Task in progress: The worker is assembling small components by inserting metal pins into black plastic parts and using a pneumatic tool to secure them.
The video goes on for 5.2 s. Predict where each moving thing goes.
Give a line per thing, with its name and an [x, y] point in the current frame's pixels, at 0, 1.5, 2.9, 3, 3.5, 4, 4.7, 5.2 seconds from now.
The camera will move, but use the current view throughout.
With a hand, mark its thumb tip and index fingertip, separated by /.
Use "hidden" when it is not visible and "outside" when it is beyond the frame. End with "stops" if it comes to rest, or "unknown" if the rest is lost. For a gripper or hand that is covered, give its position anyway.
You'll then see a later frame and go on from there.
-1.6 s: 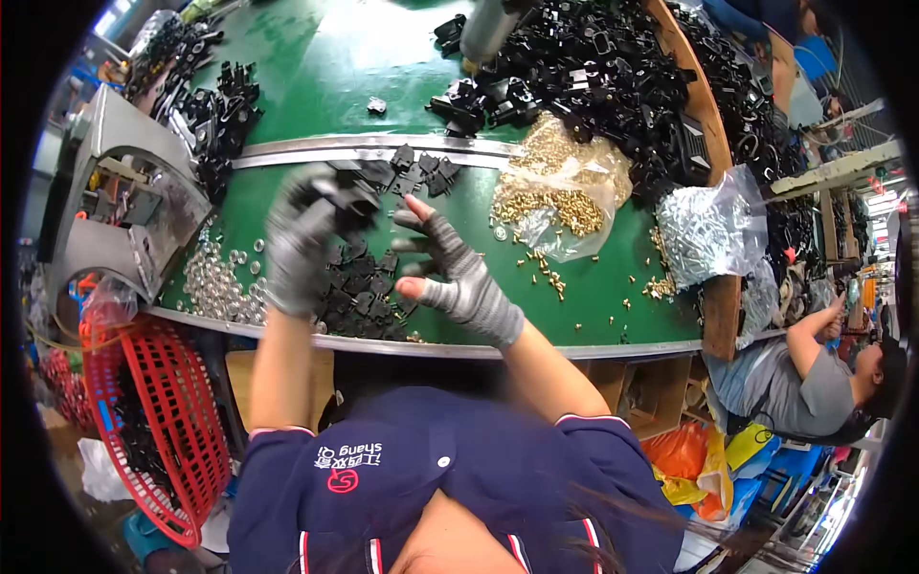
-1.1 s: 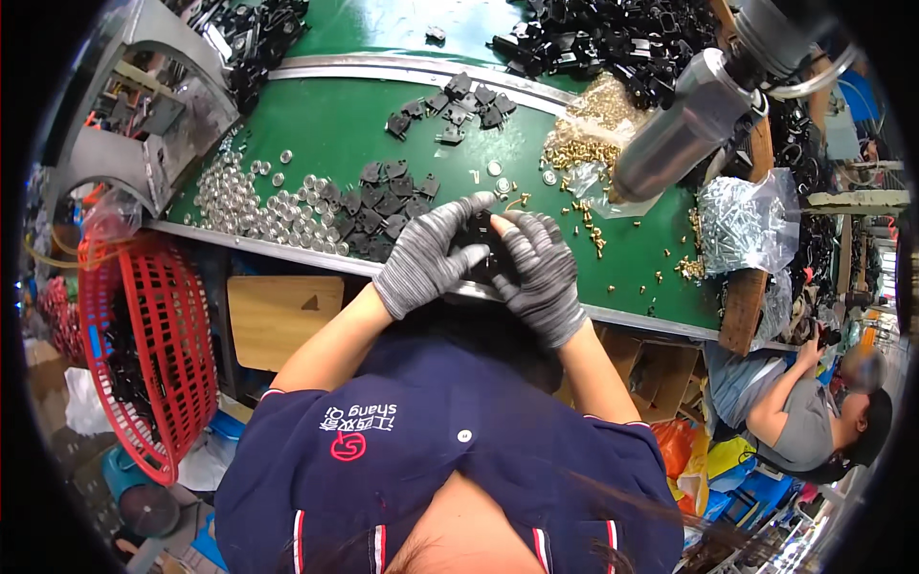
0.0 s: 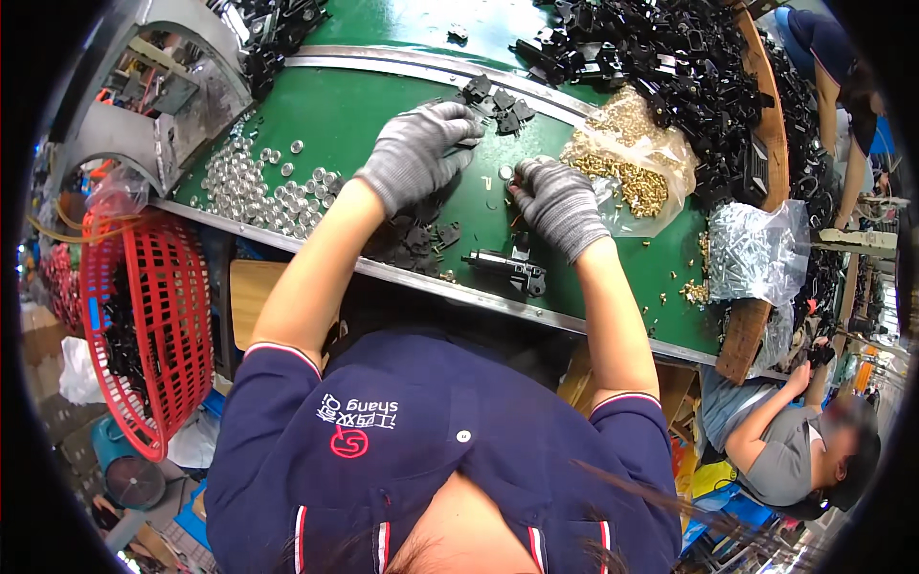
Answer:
silver pneumatic screwdriver: outside outside outside outside [632, 40] [665, 125] [645, 201] [641, 205]
black latch housing: [510, 268] [496, 264] [519, 272] [521, 273] [526, 271] [532, 273] [530, 277] [528, 279]
left hand: [468, 160]/[482, 130] [507, 227]/[497, 215] [514, 281]/[518, 271] stops
right hand: [509, 190]/[521, 181] [520, 284]/[539, 251] [528, 271]/[526, 263] [541, 262]/[542, 242] outside [586, 130]/[597, 75] [562, 216]/[591, 162] [580, 221]/[595, 158]

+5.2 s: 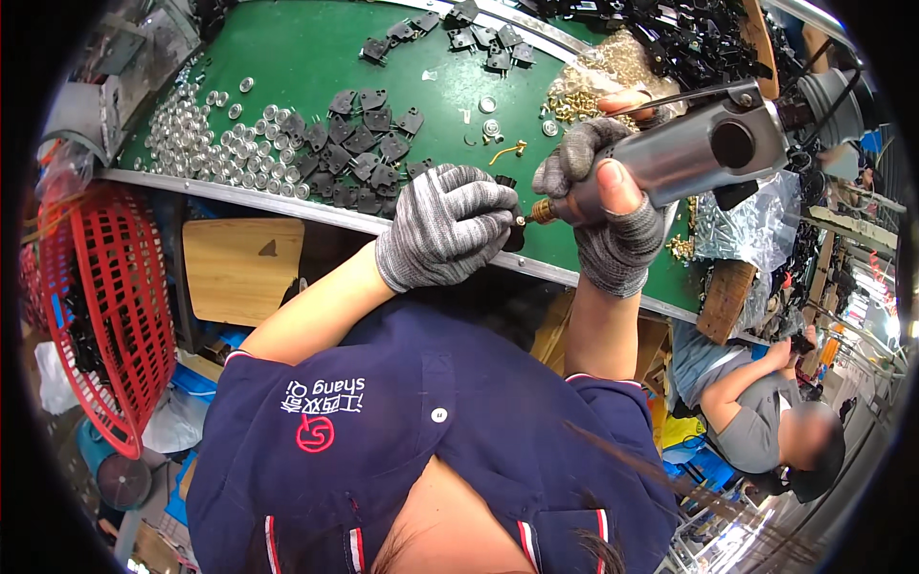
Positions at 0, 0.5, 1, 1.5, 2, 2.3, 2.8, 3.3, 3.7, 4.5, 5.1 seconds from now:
silver pneumatic screwdriver: [682, 152] [680, 152] [679, 169] [686, 178] [671, 174] [693, 178] outside stops
black latch housing: [511, 225] [511, 225] [511, 226] [512, 229] [509, 232] [513, 229] [660, 78] hidden hidden hidden hidden
black latch housing: hidden hidden hidden hidden hidden hidden hidden hidden [330, 13] [405, 95] [405, 95]
bunch of black latch housings: outside outside outside outside outside outside outside outside outside outside [323, 16]
left hand: [500, 235]/[505, 224] [499, 236]/[506, 225] [498, 235]/[515, 219] [495, 237]/[516, 219] [499, 229]/[504, 221] [501, 228]/[503, 221] [350, 53]/[344, 29] outside outside outside outside
right hand: [597, 162]/[610, 95] [594, 164]/[606, 103] [590, 181]/[604, 110] [594, 187]/[603, 110] [545, 208]/[558, 127] [566, 205]/[590, 106] [642, 93]/[668, 65] [714, 31]/[735, 18] outside outside outside

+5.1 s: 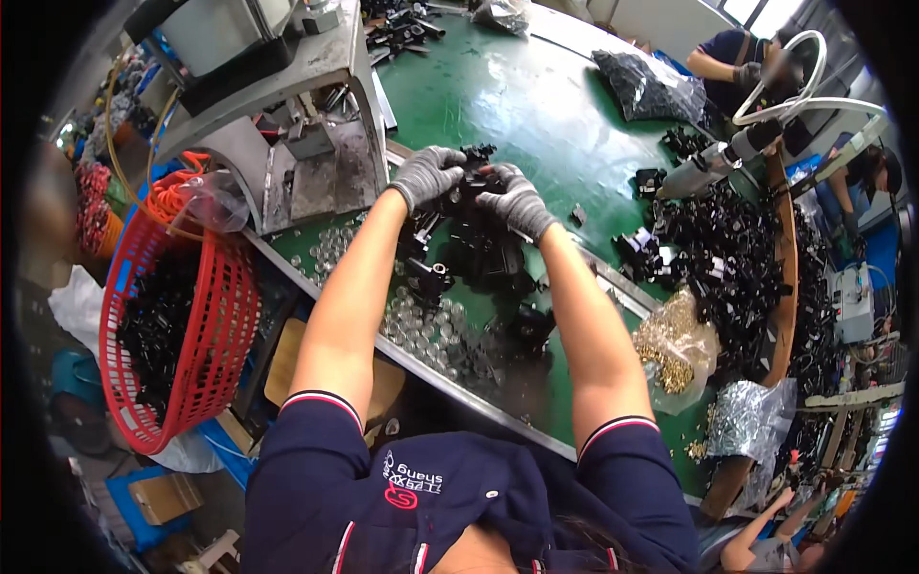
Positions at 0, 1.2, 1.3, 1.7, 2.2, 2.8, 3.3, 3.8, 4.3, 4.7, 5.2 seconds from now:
black latch housing: [533, 327] [582, 425] [597, 420] [570, 414] [573, 412] [573, 412] [568, 415] [580, 421] stops
bunch of black latch housings: [474, 218] [487, 246] stops
small black plastic cover: hidden [564, 365] [564, 365] [564, 365] hidden hidden [560, 347] [575, 382] [592, 420] hidden hidden
left hand: [454, 174]/[457, 157] [558, 430]/[581, 413] [574, 432]/[591, 410] [552, 421]/[563, 394] [555, 369]/[553, 346] [541, 343]/[550, 333] [543, 352]/[553, 336] [572, 413]/[586, 402] [569, 422]/[583, 414] [568, 422]/[579, 418] [569, 425]/[578, 420]
right hand: [479, 194]/[487, 162] [594, 412]/[604, 392] [616, 413]/[634, 390] [582, 415]/[591, 398] [616, 387]/[625, 380] [610, 385]/[613, 385] [572, 424]/[589, 411] [574, 431]/[593, 414] [575, 430]/[589, 417] [592, 415]/[588, 413] [597, 413]/[599, 401]

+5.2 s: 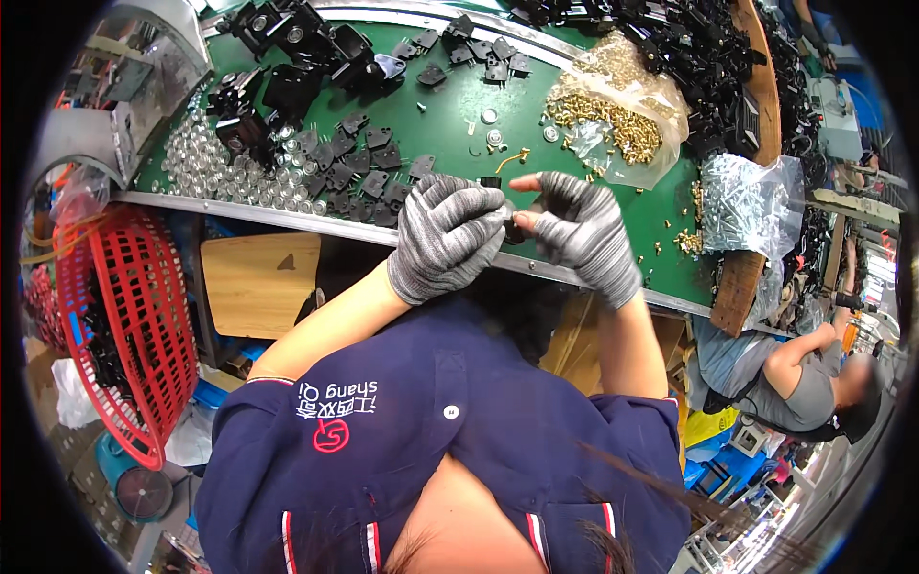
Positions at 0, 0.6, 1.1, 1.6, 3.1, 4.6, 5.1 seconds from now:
silver pneumatic screwdriver: hidden hidden [680, 157] [666, 148] [679, 123] [705, 73] [705, 73]
left hand: [496, 229]/[502, 218] [503, 230]/[505, 223] [499, 230]/[499, 222] [499, 227]/[501, 223] [474, 214]/[480, 198] [478, 222]/[488, 189] [477, 200]/[478, 155]
right hand: [527, 200]/[527, 184] outside [576, 154]/[599, 92] [563, 158]/[579, 95] [534, 198]/[559, 109] [540, 167]/[529, 128] [507, 101]/[518, 68]

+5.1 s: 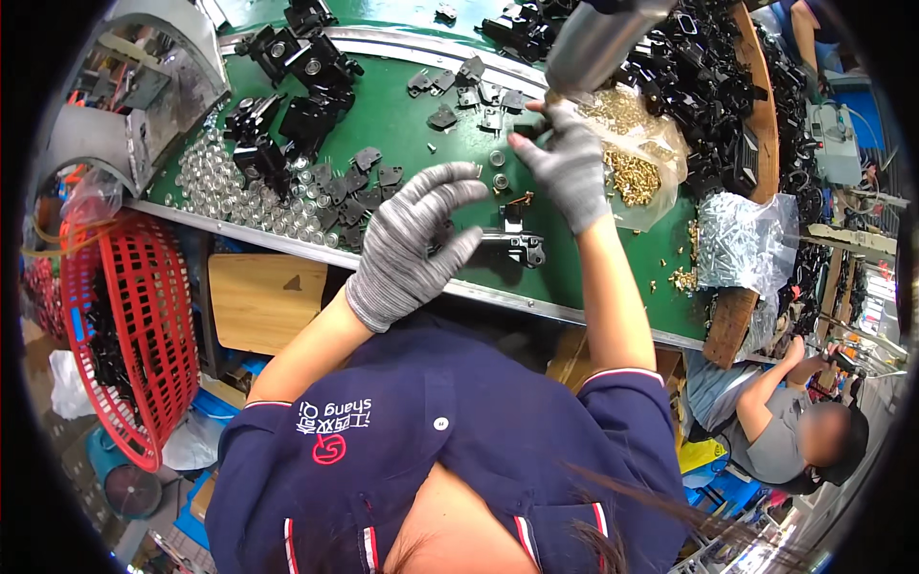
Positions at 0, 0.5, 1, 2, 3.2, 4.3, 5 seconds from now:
silver pneumatic screwdriver: [599, 40] hidden hidden hidden [694, 152] [678, 219] [681, 205]
black latch housing: [510, 244] [521, 250] [528, 248] [527, 251] [527, 253] stops
left hand: [481, 242]/[484, 199] [509, 275]/[529, 250] [514, 256]/[535, 242] [511, 254]/[525, 239] [515, 254]/[523, 248] stops
right hand: [513, 142]/[525, 110] [511, 265]/[527, 242] [518, 184]/[527, 177] [546, 238]/[540, 239] [579, 162]/[630, 98] [573, 257]/[584, 158] [598, 251]/[599, 149]

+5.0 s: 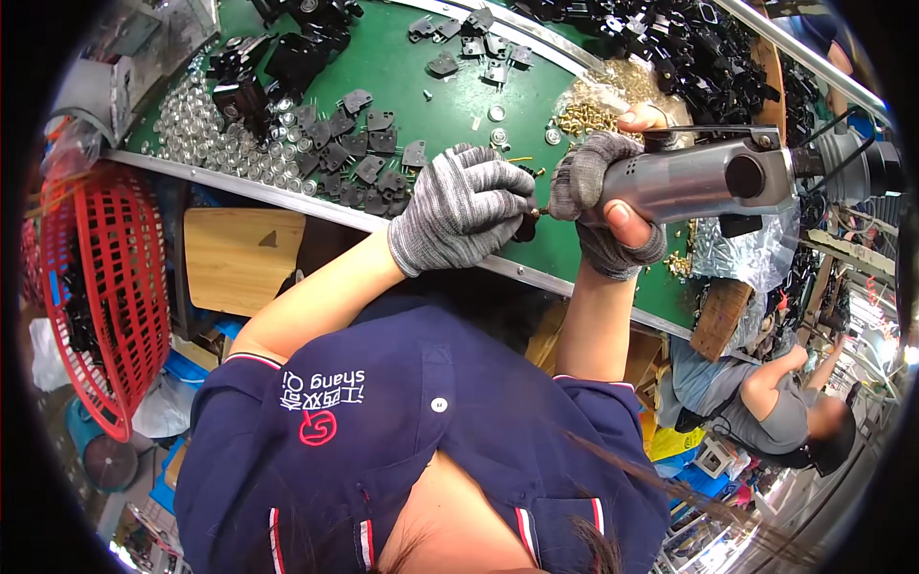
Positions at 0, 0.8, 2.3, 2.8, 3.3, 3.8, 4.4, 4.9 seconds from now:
silver pneumatic screwdriver: [696, 182] [716, 164] [734, 95] [734, 95] [734, 95] [734, 95] [734, 95] hidden
black latch housing: hidden hidden [492, 144] [503, 207] [521, 201] [498, 202] [507, 217] [498, 228]
left hand: [516, 220]/[523, 211] [515, 216]/[519, 206] [466, 159]/[485, 100] [474, 208]/[484, 168] [492, 209]/[515, 172] [483, 192]/[495, 171] [480, 224]/[499, 210] [484, 228]/[503, 215]
right hand: [613, 215]/[618, 110] [582, 196]/[617, 90] [466, 174]/[495, 116] [541, 93]/[540, 75] [511, 193]/[530, 166] [495, 224]/[525, 195] [548, 133]/[555, 120] [543, 113]/[545, 107]

